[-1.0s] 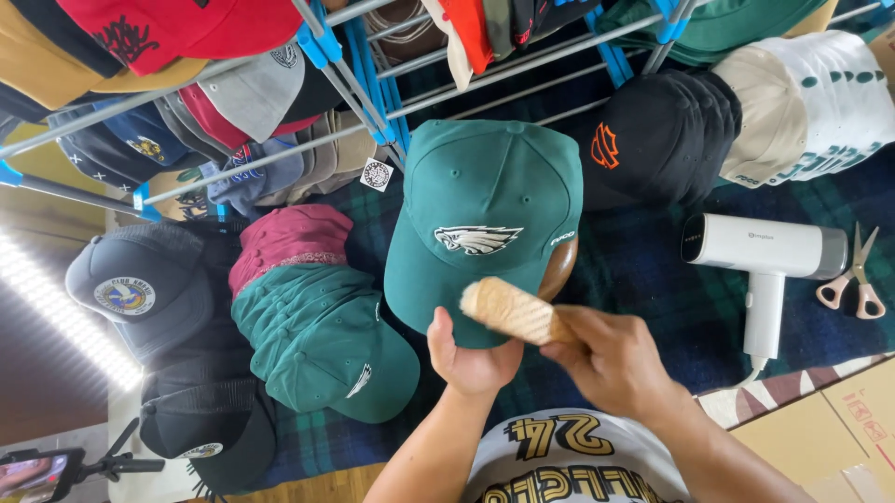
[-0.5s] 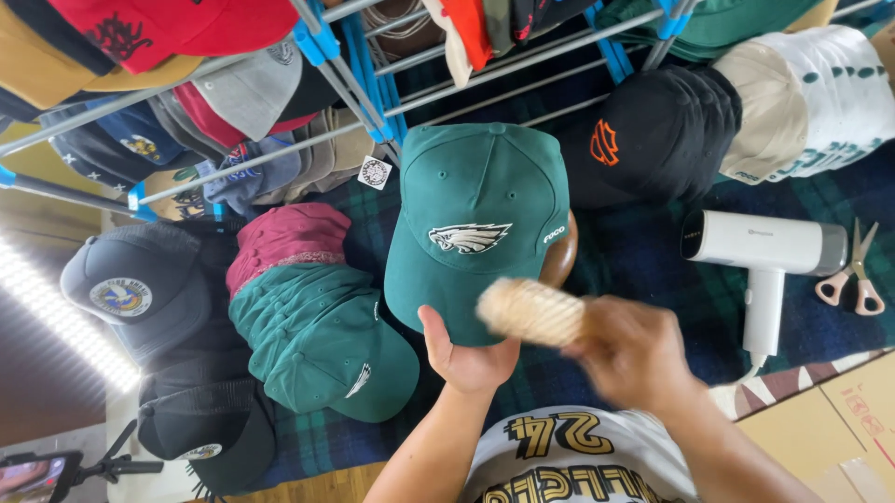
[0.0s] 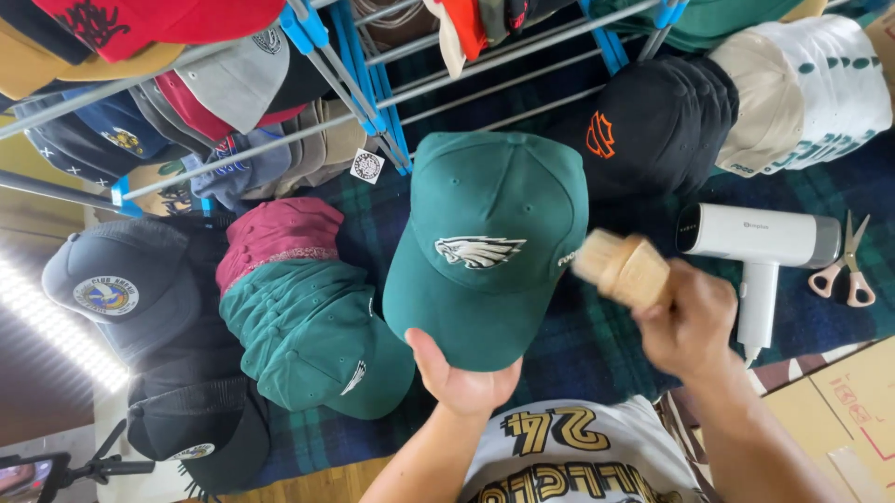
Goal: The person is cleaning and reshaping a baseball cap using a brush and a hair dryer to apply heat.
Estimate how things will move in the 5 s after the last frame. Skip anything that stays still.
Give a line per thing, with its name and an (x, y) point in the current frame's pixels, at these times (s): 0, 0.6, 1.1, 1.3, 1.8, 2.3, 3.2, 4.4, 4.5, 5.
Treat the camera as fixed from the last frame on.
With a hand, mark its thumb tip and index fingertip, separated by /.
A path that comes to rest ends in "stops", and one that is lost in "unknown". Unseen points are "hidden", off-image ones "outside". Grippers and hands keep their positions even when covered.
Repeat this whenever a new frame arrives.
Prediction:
green Eagles baseball cap: (487, 243) (495, 253) (530, 239) (473, 249) (372, 367) (380, 387) (332, 346) (359, 347) stops
wooden cleaning brush: (632, 274) (627, 254) (622, 270) (620, 277) (615, 295) stops
stack of green and maroon caps: (303, 303) (303, 303) (303, 303) (303, 303) (303, 303) (303, 303) (303, 303) (303, 303) (303, 303) (294, 280)
left hand: (410, 335)/(442, 268) (515, 351)/(483, 348) (492, 333)/(501, 295) (434, 335)/(402, 280) (380, 408)/(351, 413) (379, 438)/(321, 423) (331, 357)/(241, 361) (291, 328)/(290, 337) (284, 331)/(283, 340) (271, 233)/(224, 206)
right hand: (645, 302)/(664, 296) (638, 288)/(647, 260) (581, 298)/(579, 255) (545, 290)/(536, 247) (428, 354)/(412, 324) (424, 361)/(421, 333) (363, 333)/(370, 280) (399, 326)/(398, 303) (401, 325)/(405, 306) (375, 369)/(402, 297)

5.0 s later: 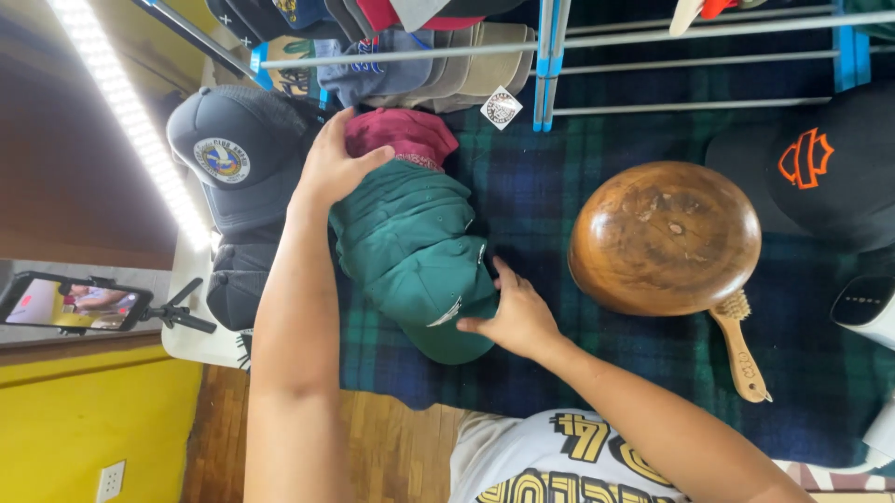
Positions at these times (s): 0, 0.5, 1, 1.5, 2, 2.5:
green Eagles baseball cap: (442, 296) (439, 290) (439, 294) (505, 189) (515, 164) (499, 152)
stack of green and maroon caps: (403, 210) (396, 209) (397, 217) (412, 156) (429, 160) (414, 154)
left hand: (395, 153)/(354, 108) (387, 165)/(362, 133) (395, 203)/(373, 160) (376, 139)/(359, 121) (394, 148)/(383, 137) (370, 116)/(325, 114)
right hand: (456, 326)/(498, 262) (454, 306)/(493, 266) (467, 283)/(433, 310) (517, 196)/(510, 209) (501, 179)/(542, 162) (467, 216)/(522, 156)

